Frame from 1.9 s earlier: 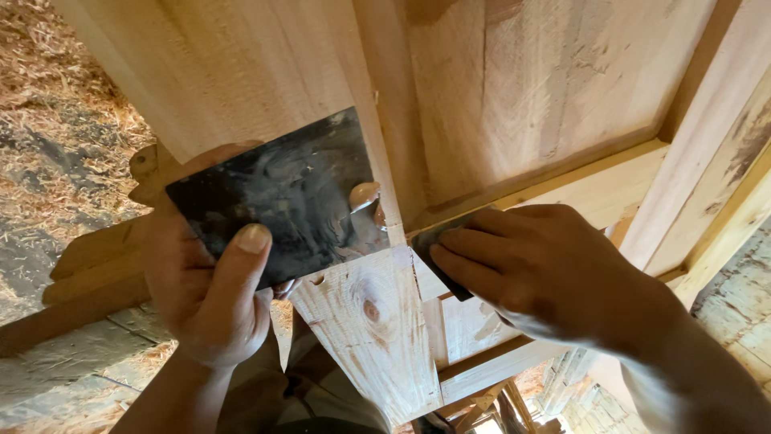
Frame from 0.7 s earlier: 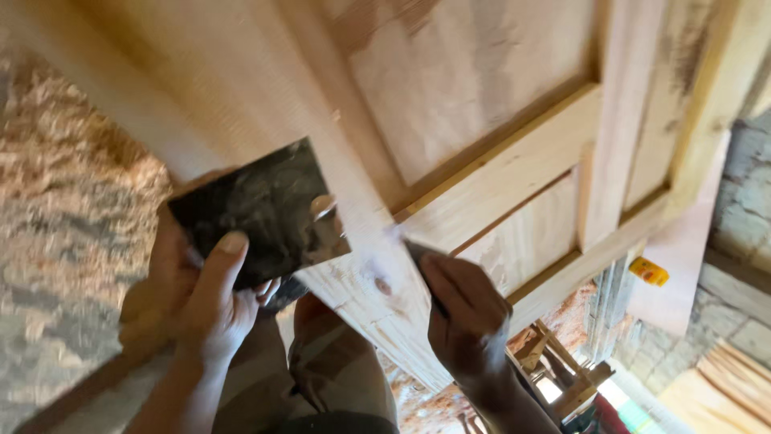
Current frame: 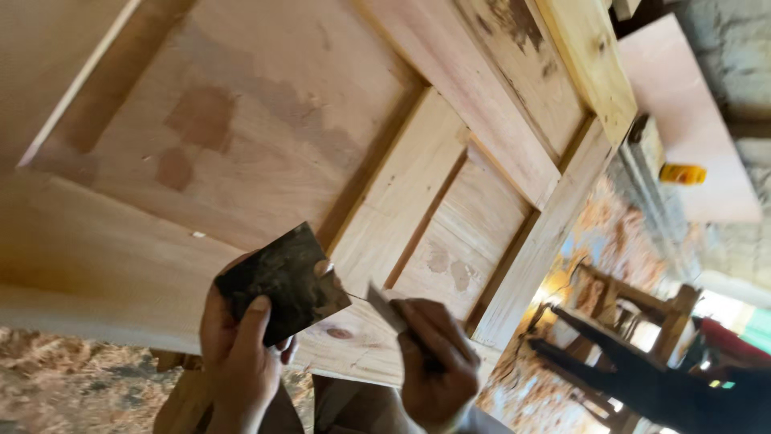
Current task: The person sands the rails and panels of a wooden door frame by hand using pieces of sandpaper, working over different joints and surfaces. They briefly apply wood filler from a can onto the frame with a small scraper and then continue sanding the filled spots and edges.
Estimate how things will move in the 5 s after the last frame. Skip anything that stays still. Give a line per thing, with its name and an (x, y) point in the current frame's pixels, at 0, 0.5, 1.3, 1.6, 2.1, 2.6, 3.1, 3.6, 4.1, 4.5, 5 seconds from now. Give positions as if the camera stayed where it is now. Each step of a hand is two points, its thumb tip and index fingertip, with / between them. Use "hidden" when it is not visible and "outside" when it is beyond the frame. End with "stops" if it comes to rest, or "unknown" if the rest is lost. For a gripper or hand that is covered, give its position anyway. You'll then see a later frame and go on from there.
square metal scraper with filler blob: (283, 285) (370, 239) (376, 148) (349, 123) (279, 78) (310, 73) (321, 50) (322, 47) (322, 40) stops
dark square metal scraper: (398, 323) (414, 292) (473, 201) (435, 173) (411, 169) (432, 167) (440, 157) (436, 157) (438, 147) (444, 142) (453, 148)
left hand: (264, 299)/(258, 264) (357, 247)/(350, 212) (363, 147)/(365, 116) (331, 130)/(334, 97) (262, 92)/(241, 61) (295, 90)/(284, 58) (306, 69)/(302, 28) (308, 68)/(304, 22) (308, 63)/(304, 15) stops
right hand: (398, 326)/(398, 302) (416, 299)/(412, 278) (478, 217)/(472, 189) (439, 199)/(428, 154) (414, 167)/(415, 161) (436, 157)/(436, 150) (449, 144)/(457, 132) (441, 146)/(447, 143) (448, 132)/(455, 117) (457, 120)/(464, 107) (461, 127)/(466, 112)

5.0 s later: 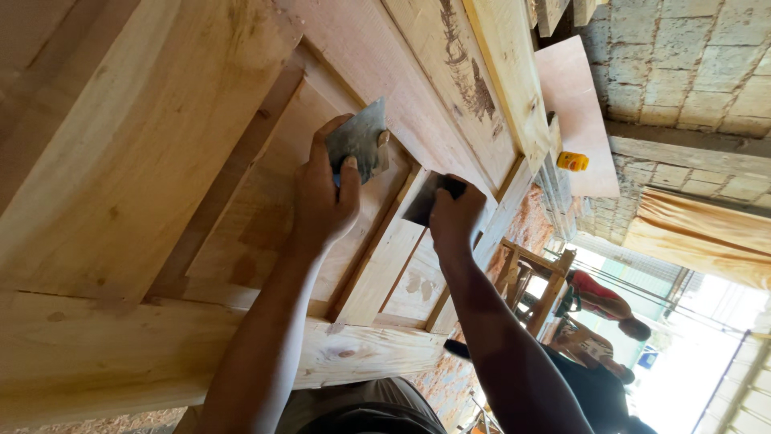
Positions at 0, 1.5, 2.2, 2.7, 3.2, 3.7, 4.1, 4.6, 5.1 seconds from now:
square metal scraper with filler blob: (358, 143) (399, 282) (385, 284) (367, 183) (370, 199) (367, 201) (371, 199) (370, 197) (377, 189)
dark square metal scraper: (434, 200) (448, 294) (456, 292) (416, 239) (408, 234) (421, 228) (423, 236) (415, 227) (440, 211)
left hand: (346, 158)/(344, 118) (396, 280)/(396, 260) (383, 264)/(378, 253) (368, 198)/(355, 173) (376, 213)/(355, 182) (374, 213)/(352, 185) (377, 212)/(356, 183) (376, 212)/(356, 181) (374, 206)/(360, 176)
right hand: (441, 185)/(444, 171) (452, 300)/(454, 291) (469, 299)/(449, 295) (421, 237)/(412, 234) (412, 225)/(404, 228) (424, 223)/(419, 217) (428, 234)/(422, 227) (419, 224)/(414, 218) (446, 220)/(444, 211)

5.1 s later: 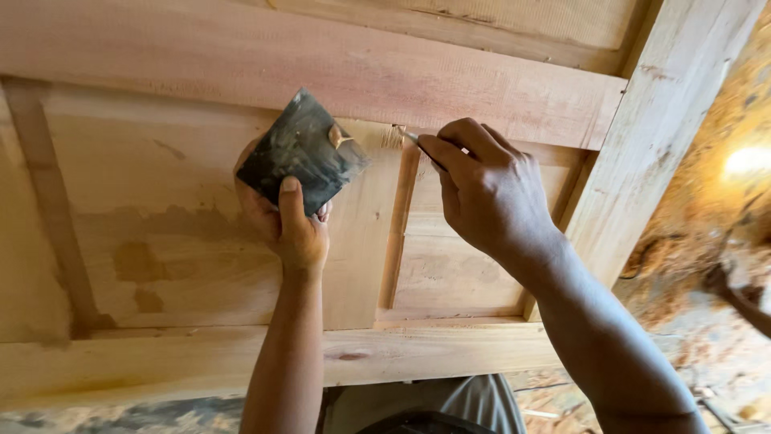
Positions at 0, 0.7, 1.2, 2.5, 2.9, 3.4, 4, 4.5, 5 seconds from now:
square metal scraper with filler blob: (301, 152) (316, 146) (342, 210) (367, 309) (290, 300) (286, 303) (353, 319) (359, 319) (380, 320)
dark square metal scraper: (420, 146) (402, 162) (452, 232) (446, 339) (437, 308) (409, 306) (456, 358) (463, 362) (434, 391)
left hand: (289, 181)/(268, 145) (305, 176)/(288, 142) (322, 230)/(313, 204) (346, 308)/(351, 280) (280, 319)/(267, 293) (276, 328)/(255, 302) (336, 331)/(328, 308) (343, 331)/(339, 298) (361, 325)/(368, 294)
right hand: (443, 156)/(429, 142) (415, 155)/(397, 144) (453, 231)/(435, 216) (456, 359)/(439, 360) (445, 314)/(441, 315) (412, 309)/(414, 314) (465, 366)/(468, 345) (452, 373)/(453, 360) (446, 425)/(427, 411)

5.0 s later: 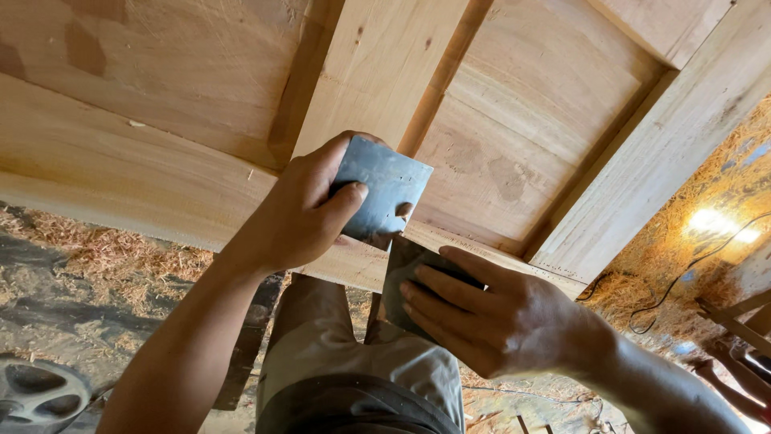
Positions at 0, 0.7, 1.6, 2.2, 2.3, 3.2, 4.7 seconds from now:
square metal scraper with filler blob: (381, 190) (258, 97) (261, 102) (246, 101) (242, 105) (264, 154) (315, 171)
dark square metal scraper: (424, 287) (425, 210) (407, 202) (448, 206) (441, 212) (409, 205) (430, 222)
left hand: (357, 187)/(374, 157) (241, 116)/(224, 79) (246, 120)/(226, 83) (231, 123)/(209, 86) (229, 121)/(203, 80) (248, 172)/(235, 140) (299, 179)/(305, 142)
right hand: (428, 328)/(411, 306) (431, 217)/(432, 216) (400, 193)/(409, 198) (452, 216)/(458, 203) (446, 224)/(450, 210) (412, 208)/(417, 208) (439, 239)/(436, 217)

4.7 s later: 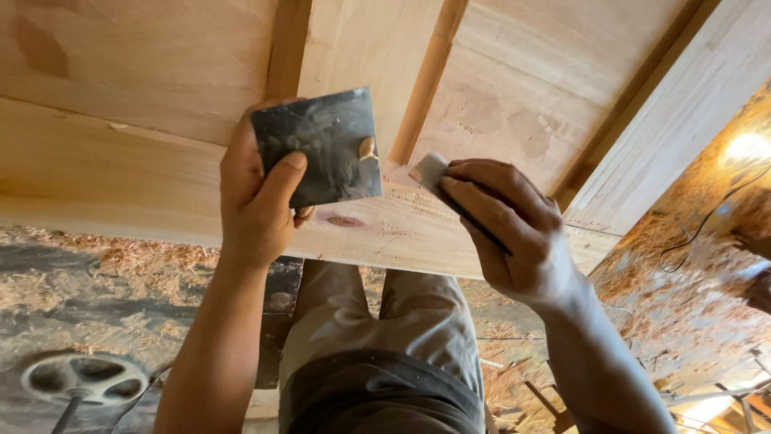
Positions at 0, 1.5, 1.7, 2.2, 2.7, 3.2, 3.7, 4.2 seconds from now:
square metal scraper with filler blob: (317, 147) (230, 160) (231, 158) (305, 191) (242, 137) (264, 148) (265, 151) (253, 171)
dark square metal scraper: (448, 188) (385, 210) (380, 238) (407, 252) (440, 176) (426, 168) (428, 162) (554, 214)
left hand: (301, 157)/(301, 115) (213, 176)/(201, 142) (217, 189)/(200, 150) (274, 205)/(272, 175) (230, 162)/(209, 126) (245, 173)/(230, 136) (244, 176)/(230, 142) (234, 200)/(217, 156)
right hand: (460, 206)/(455, 183) (389, 212)/(369, 190) (390, 253)/(367, 222) (438, 276)/(422, 243) (446, 180)/(447, 145) (427, 170)/(427, 131) (428, 162)/(423, 131) (554, 242)/(555, 211)

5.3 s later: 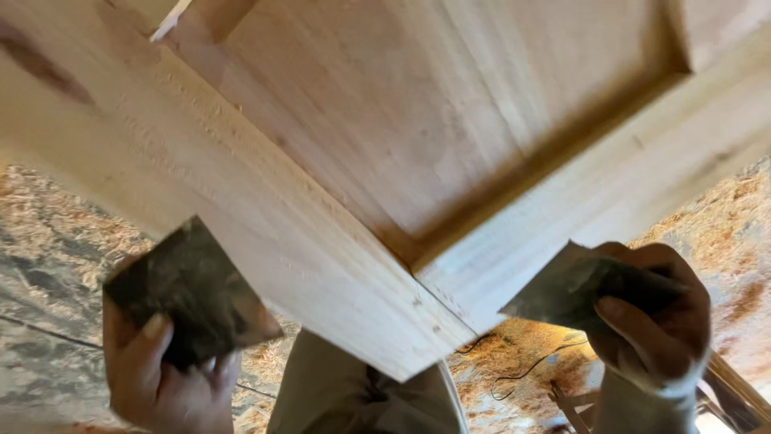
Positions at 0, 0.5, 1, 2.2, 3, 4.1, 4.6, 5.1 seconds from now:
square metal scraper with filler blob: (193, 294) (319, 270) (249, 294) (329, 320) (386, 294) (346, 316) (352, 306) (355, 314)
dark square metal scraper: (587, 291) (478, 273) (466, 263) (463, 264) (488, 334) (453, 318) (509, 259) (464, 305)
left hand: (153, 323)/(156, 278) (286, 283)/(293, 236) (247, 317)/(216, 289) (320, 348)/(298, 313) (368, 328)/(340, 281) (351, 341)/(313, 303) (346, 334)/(323, 294) (332, 336)/(305, 299)
right hand: (616, 307)/(617, 290) (527, 284)/(491, 262) (506, 253)/(445, 259) (493, 277)/(450, 264) (526, 315)/(494, 311) (481, 318)/(434, 312) (523, 257)/(492, 251) (481, 302)/(444, 304)

